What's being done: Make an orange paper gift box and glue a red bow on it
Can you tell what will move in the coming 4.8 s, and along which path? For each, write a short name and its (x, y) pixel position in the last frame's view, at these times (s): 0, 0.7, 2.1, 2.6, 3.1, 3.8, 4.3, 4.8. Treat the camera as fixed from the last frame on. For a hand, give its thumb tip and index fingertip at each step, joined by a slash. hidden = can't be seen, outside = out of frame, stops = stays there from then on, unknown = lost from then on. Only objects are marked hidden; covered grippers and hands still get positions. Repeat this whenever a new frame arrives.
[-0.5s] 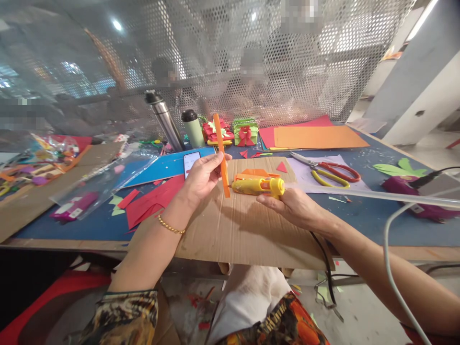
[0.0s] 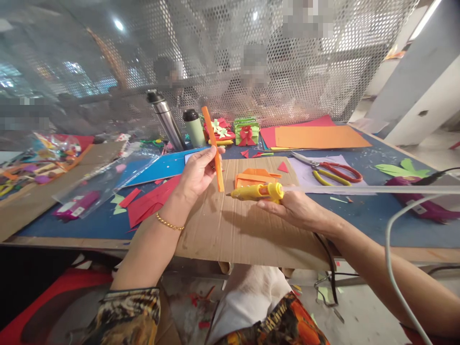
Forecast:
yellow hot glue gun: (260, 193) (359, 145) (332, 168) stops
long orange paper strip: (214, 149) (226, 159) (218, 147) (226, 151) (233, 160) (238, 166) (235, 172) (232, 162)
left hand: (214, 141)/(216, 148) (224, 154)/(225, 157) (229, 153)/(227, 152) (238, 161)/(238, 159) (245, 170)/(237, 175) (244, 168)/(239, 175) (237, 160)/(233, 166) (248, 170)/(242, 174)
right hand: (246, 198)/(250, 204) (347, 151)/(346, 154) (233, 178)/(239, 182) (242, 177)/(245, 183) (237, 177)/(240, 185) (238, 176)/(244, 188) (236, 178)/(245, 192) (238, 180)/(246, 192)

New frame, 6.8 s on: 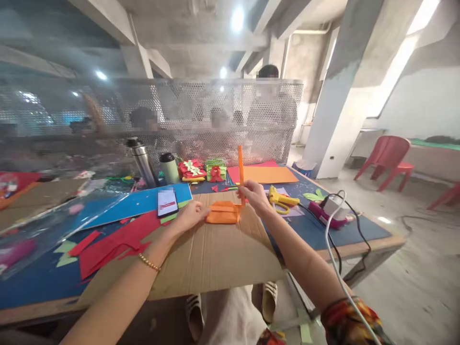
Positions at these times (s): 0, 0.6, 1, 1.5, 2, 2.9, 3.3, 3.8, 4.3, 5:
long orange paper strip: (241, 175) (237, 184) (240, 177) (231, 183) (233, 189) (207, 211) (219, 219) (221, 221) (222, 222) (232, 224)
folded orange paper box: (224, 213) (228, 210) (226, 207) (209, 226) (205, 229) (197, 234) (192, 233) (187, 233) stops
left hand: (204, 207)/(198, 206) (208, 208)/(206, 203) (205, 199)/(207, 193) (203, 211)/(217, 202) (201, 213)/(216, 206) (207, 218)/(212, 218) (195, 217)/(213, 213) (191, 216)/(208, 216) (195, 221)/(211, 224) (203, 222)/(200, 225)
right hand: (233, 184)/(234, 187) (231, 193)/(236, 195) (232, 188)/(236, 189) (225, 192)/(232, 193) (221, 195)/(227, 196) (224, 208)/(222, 210) (223, 212)/(229, 219) (227, 215)/(228, 219) (227, 213)/(230, 218) (235, 215)/(241, 220)

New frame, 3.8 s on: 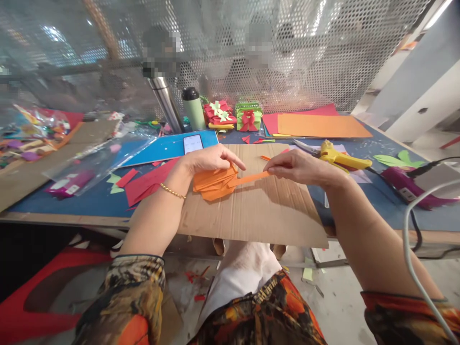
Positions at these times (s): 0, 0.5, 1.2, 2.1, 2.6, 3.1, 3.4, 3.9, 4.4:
yellow hot glue gun: (335, 156) (335, 156) (335, 156) (331, 154) (336, 137) (271, 168) (268, 173) stops
long orange paper strip: (262, 175) (261, 177) (271, 180) (261, 183) stops
folded orange paper box: (215, 183) (216, 187) (215, 186) (219, 182) (223, 190) (227, 190) stops
left hand: (218, 167)/(236, 169) (222, 172)/(239, 177) (231, 175)/(226, 177) (245, 163)/(232, 170) (241, 168)/(238, 170) (238, 168)/(242, 167) stops
right hand: (260, 170)/(261, 175) (261, 168)/(262, 174) (268, 171)/(273, 178) (325, 159)/(333, 160) (328, 148)/(334, 149) (263, 176)/(282, 185) (261, 180)/(277, 187) (262, 181)/(275, 185) (260, 177)/(280, 184)

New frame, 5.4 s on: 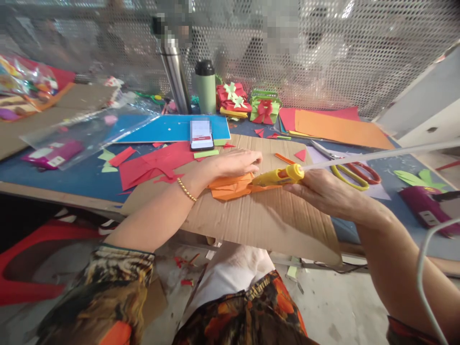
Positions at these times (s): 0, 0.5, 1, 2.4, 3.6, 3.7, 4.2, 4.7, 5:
yellow hot glue gun: (282, 176) (289, 174) (354, 144) (344, 162) stops
long orange paper strip: (273, 188) (273, 188) (273, 188) (252, 179) (258, 177) stops
right hand: (278, 180)/(292, 188) (284, 179)/(299, 188) (340, 152)/(348, 151) (248, 176)/(253, 184) (242, 181)/(249, 183) stops

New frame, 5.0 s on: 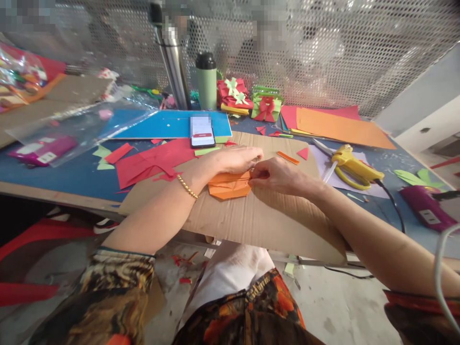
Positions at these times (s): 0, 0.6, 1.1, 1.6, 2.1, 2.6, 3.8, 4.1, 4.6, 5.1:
long orange paper strip: (263, 174) (263, 174) (278, 178) (298, 174) (299, 173) (302, 172) (300, 167) (293, 169) stops
right hand: (247, 179)/(252, 181) (250, 178)/(253, 174) (254, 171)/(251, 181) (253, 185)/(244, 191) (253, 186)/(244, 188) (257, 182)/(248, 189) (259, 179)/(249, 188) (252, 183)/(242, 189) (251, 182)/(242, 187) (260, 183)/(246, 189)

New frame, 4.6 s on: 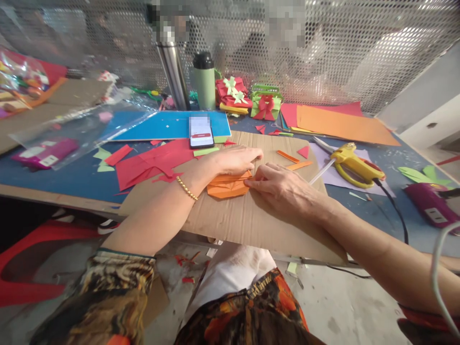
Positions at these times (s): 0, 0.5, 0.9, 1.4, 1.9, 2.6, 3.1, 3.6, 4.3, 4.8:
long orange paper strip: (292, 168) (293, 166) (291, 166) (291, 167) (289, 168) (289, 167) (277, 110) (278, 114) (305, 130) (284, 127)
folded orange paper box: (229, 185) (229, 185) (229, 184) (228, 185) (227, 185) (228, 184) (241, 161) (256, 174) (257, 190) (255, 164)
left hand: (244, 163)/(251, 162) (242, 164)/(252, 161) (243, 164)/(251, 162) (242, 163)/(252, 160) (242, 162)/(253, 159) (242, 163)/(252, 159) (240, 119)/(248, 124) (280, 135)/(253, 150) (281, 174)/(271, 169) (269, 129)/(258, 133)
right hand: (250, 182)/(241, 187) (260, 183)/(246, 189) (256, 182)/(247, 190) (257, 181)/(243, 186) (252, 184)/(242, 187) (256, 180)/(240, 183) (269, 142)/(273, 162) (264, 157)/(274, 164) (298, 122)/(305, 96) (282, 139)/(274, 143)

